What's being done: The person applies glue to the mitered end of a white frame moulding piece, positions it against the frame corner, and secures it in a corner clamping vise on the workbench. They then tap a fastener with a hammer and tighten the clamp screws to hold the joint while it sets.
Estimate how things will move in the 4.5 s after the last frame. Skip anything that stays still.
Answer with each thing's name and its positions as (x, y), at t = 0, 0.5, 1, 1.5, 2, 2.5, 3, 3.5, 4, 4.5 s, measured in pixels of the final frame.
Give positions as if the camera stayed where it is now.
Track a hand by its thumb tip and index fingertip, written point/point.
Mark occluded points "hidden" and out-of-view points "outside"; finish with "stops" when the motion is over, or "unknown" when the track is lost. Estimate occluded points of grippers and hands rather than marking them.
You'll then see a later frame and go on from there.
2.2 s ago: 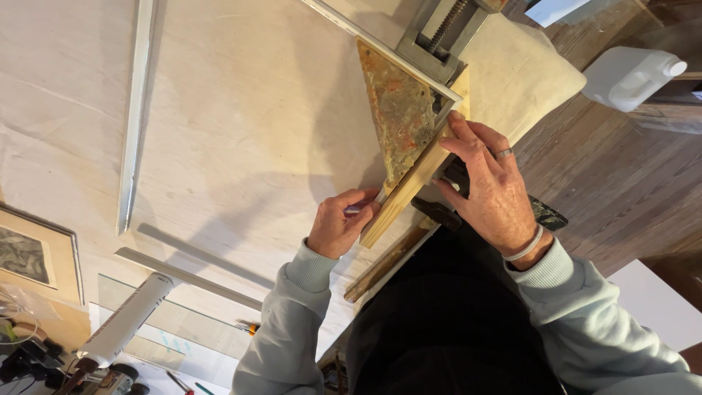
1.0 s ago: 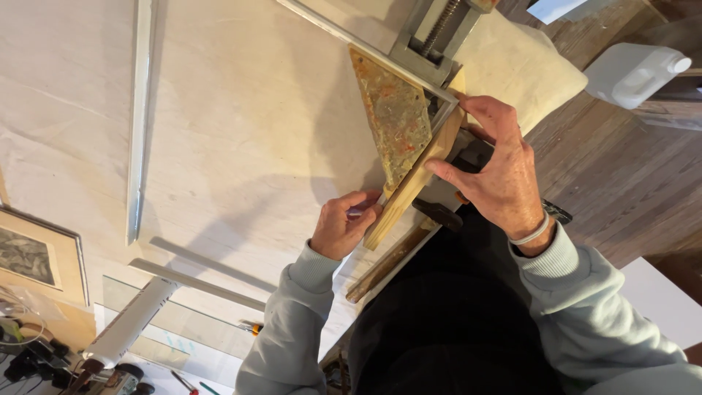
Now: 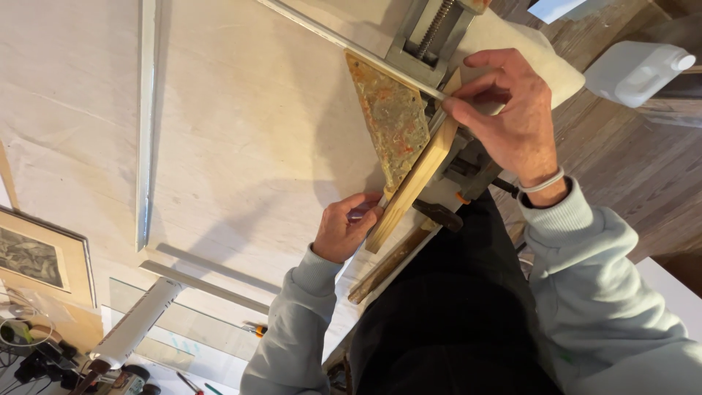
right hand: (450, 102)/(471, 59) (553, 94)/(564, 71) (649, 83)/(655, 77) (487, 108)/(501, 96) (443, 96)/(459, 85) (460, 105)/(472, 102) (453, 120)/(450, 101) (426, 141)/(446, 98) (435, 150)/(458, 102) (421, 157)/(444, 96)

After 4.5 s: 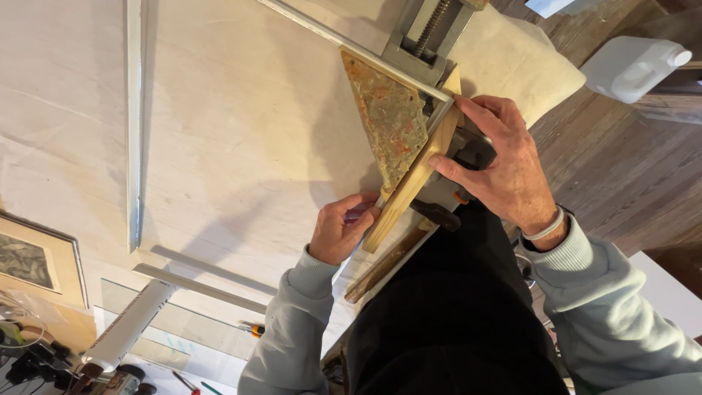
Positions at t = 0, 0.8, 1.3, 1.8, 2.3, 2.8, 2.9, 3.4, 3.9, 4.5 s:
right hand: (432, 165)/(458, 101) (547, 209)/(560, 173) (536, 221)/(545, 189) (565, 199)/(535, 210) (452, 237)/(461, 219) (405, 216)/(399, 206) (406, 214)/(399, 205) (491, 228)/(498, 209) (534, 219)/(547, 193) (531, 220)/(539, 191)

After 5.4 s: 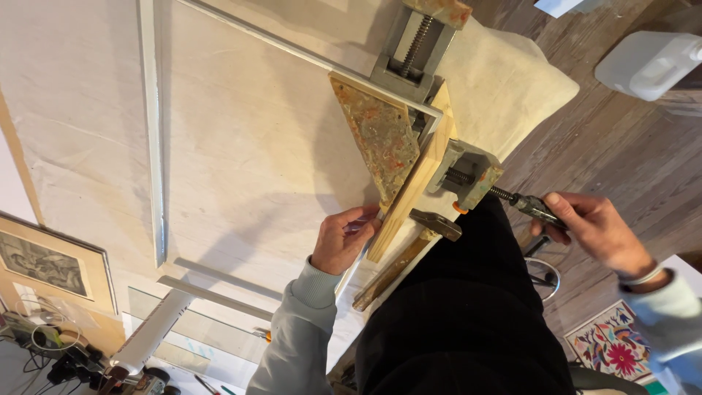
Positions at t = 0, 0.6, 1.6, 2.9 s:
black clamp screw handle: (541, 212) (536, 203) hidden (527, 228)
left hand: (371, 225)/(376, 207) (369, 226)/(373, 209) (359, 240)/(358, 225) (373, 222)/(374, 207)
right hand: (552, 201)/(538, 213) (533, 208)/(526, 194) (452, 153)/(430, 97) (552, 189)/(549, 172)

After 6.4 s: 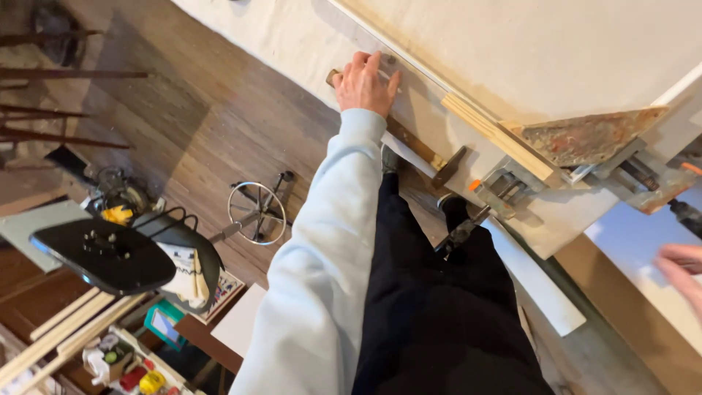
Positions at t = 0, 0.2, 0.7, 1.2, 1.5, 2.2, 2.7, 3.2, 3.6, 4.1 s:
small thin nail: hidden hidden hidden (315, 154) (306, 158) (345, 144) (351, 146) (323, 144) (319, 147) (317, 151)
small round metal magnet: (389, 59) (379, 76) (353, 119) (326, 164) (317, 168) (326, 151) (326, 116) (326, 89) stops
left hand: (395, 74)/(380, 55) (387, 76)/(382, 66) (332, 166)/(335, 157) (314, 164)/(323, 156) (304, 167)/(313, 148) (305, 145)/(314, 138) (313, 99)/(316, 82) (301, 146)/(293, 127) (303, 148)/(296, 130) (301, 151)/(295, 136)
right hand: (664, 264)/(666, 261) (527, 225)/(536, 220) (311, 166)/(312, 138) (313, 162)/(311, 147) (307, 166)/(300, 150) (346, 149)/(349, 145) (356, 147)/(354, 146) (348, 152)/(349, 166) (339, 153)/(330, 159) (337, 157)/(333, 161)

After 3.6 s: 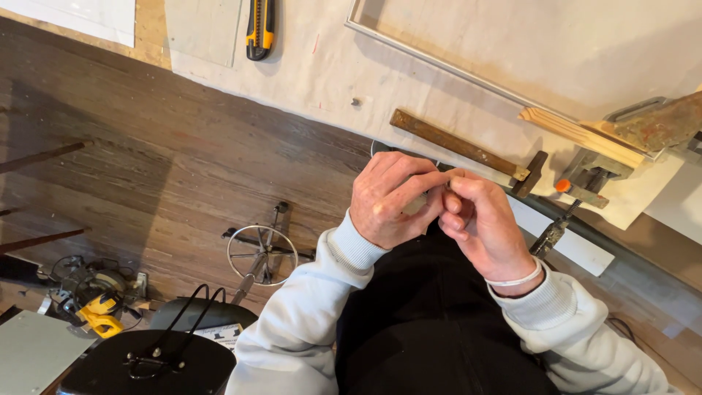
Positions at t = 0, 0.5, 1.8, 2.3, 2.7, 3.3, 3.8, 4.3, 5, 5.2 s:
wooden-handled hammer: (462, 147) (462, 147) (462, 147) (462, 147) (462, 147) (469, 205) (415, 170) (391, 154) (419, 164) (401, 167)
small thin nail: (449, 182) (445, 187) (430, 215) (423, 230) (410, 220) (408, 197) hidden hidden (320, 187) (322, 184)
left hand: (440, 190)/(445, 174) (437, 194)/(440, 181) (403, 218)/(404, 205) (416, 231)/(417, 222) (404, 224)/(405, 218) (401, 201)/(404, 195) (472, 260)/(472, 254) (338, 223)/(337, 221) (316, 189)/(316, 188) (320, 187)/(320, 186)
right hand: (460, 180)/(446, 189) (458, 185)/(448, 191) (436, 222)/(439, 214) (430, 237)/(435, 226) (454, 158)/(423, 174) (459, 217)/(452, 217) (442, 284)/(435, 277) (401, 210)/(399, 202) (422, 175)/(418, 162) (406, 173)/(407, 165)

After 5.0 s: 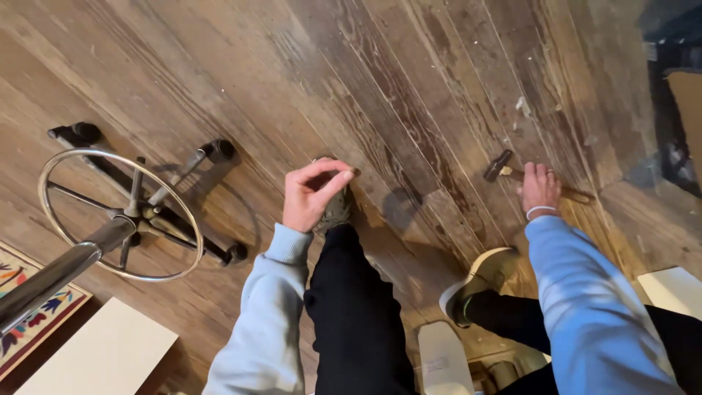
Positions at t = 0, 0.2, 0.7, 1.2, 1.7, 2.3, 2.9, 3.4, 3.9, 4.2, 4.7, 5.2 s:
wooden-handled hammer: (535, 183) (504, 170) outside hidden hidden hidden hidden hidden hidden hidden hidden hidden
left hand: (346, 172)/(347, 168) (360, 180)/(361, 174) unknown
right hand: (514, 191)/(526, 169) (496, 178)/(505, 164) outside unknown

